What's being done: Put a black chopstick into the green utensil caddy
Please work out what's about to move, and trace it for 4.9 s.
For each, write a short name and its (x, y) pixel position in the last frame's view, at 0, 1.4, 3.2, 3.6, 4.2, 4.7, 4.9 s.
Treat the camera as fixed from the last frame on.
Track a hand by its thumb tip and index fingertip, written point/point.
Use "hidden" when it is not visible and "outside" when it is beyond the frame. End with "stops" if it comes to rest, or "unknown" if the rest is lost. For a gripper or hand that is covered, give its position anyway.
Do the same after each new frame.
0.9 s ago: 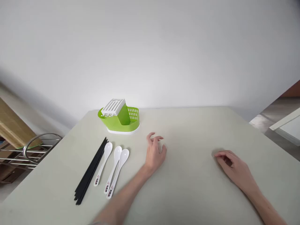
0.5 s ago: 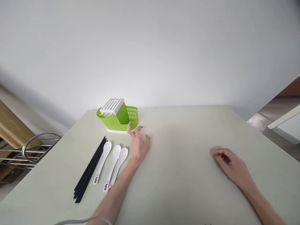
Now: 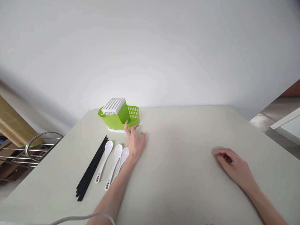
green utensil caddy: (120, 117) (127, 119) hidden (160, 122) (174, 123) (176, 122) (177, 120)
left hand: (142, 133)/(139, 127) (149, 137)/(149, 131) unknown

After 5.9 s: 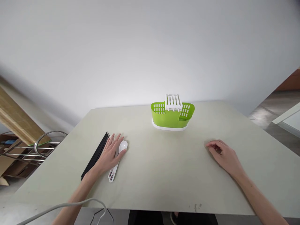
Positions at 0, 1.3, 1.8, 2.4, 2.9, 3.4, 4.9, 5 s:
bunch of three white spoons: (116, 159) (197, 163) (194, 159) stops
bundle of black chopsticks: (95, 157) (95, 157) (95, 157) (98, 164) (129, 164) (157, 167) stops
left hand: (124, 151)/(125, 138) (195, 151)/(198, 139) (141, 136)/(142, 129) (114, 144)/(114, 134) (143, 144)/(141, 133) (165, 144)/(163, 135) (156, 146)/(155, 138) (156, 146)/(155, 138)

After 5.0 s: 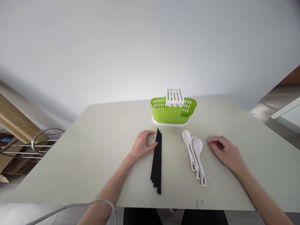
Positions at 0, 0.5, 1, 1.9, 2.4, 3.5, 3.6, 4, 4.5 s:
pair of black chopsticks: (155, 156) (154, 155) (150, 152) (133, 140) (134, 138) (124, 134) (128, 135) (141, 139) (147, 147)
left hand: (156, 143)/(155, 135) (155, 142)/(155, 136) (152, 141)/(152, 135) (142, 135)/(141, 135) (142, 134)/(142, 135) (113, 122)/(119, 134) (118, 122)/(123, 133) (133, 124)/(134, 136) (137, 127)/(139, 137)
right hand: (211, 143)/(209, 144) (211, 143)/(209, 144) (212, 143)/(209, 144) (212, 143)/(209, 143) (212, 143)/(209, 144) (212, 143)/(209, 143) (212, 143)/(209, 143) (201, 147)/(198, 148) (157, 157)/(152, 164)

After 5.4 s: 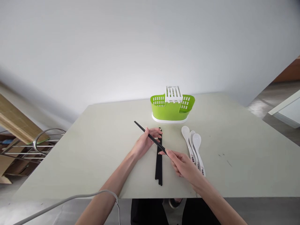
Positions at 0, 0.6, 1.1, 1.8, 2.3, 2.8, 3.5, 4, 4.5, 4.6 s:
pair of black chopsticks: (153, 139) (161, 138) (161, 137) (130, 103) (147, 91) (151, 92) stops
left hand: (148, 127)/(160, 131) (152, 129)/(159, 134) (152, 129)/(159, 133) (119, 100)/(125, 102) (146, 84)/(148, 93) (152, 88)/(153, 96) (149, 110)/(148, 115) (158, 138)/(157, 132) (157, 140)/(157, 133) (155, 139)/(157, 132)
right hand: (166, 149)/(161, 156) (179, 148)/(172, 153) (178, 148)/(175, 158) (224, 143)/(216, 143) (220, 147)/(214, 147) (220, 146)/(214, 147) (220, 147)/(215, 148) stops

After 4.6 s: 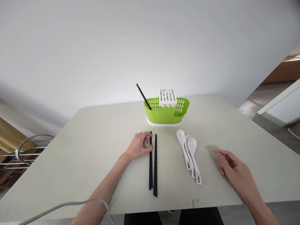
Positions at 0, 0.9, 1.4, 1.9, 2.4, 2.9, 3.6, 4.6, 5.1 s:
pair of black chopsticks: (151, 161) (125, 138) (124, 140) (124, 140) (127, 141) (126, 141) (127, 135) (140, 142) (146, 147)
left hand: (150, 145)/(152, 138) (131, 133)/(134, 130) (131, 133)/(132, 134) (130, 133)/(131, 134) (137, 133)/(135, 134) (137, 134)/(135, 135) (135, 129)/(135, 129) (132, 129)/(129, 140) (145, 132)/(141, 145)
right hand: (216, 154)/(213, 153) (216, 154)/(213, 152) (216, 154)/(213, 153) (216, 154)/(213, 153) (216, 153)/(213, 153) (216, 153)/(213, 153) (217, 153)/(213, 152) (202, 164)/(197, 160) (162, 164)/(155, 166)

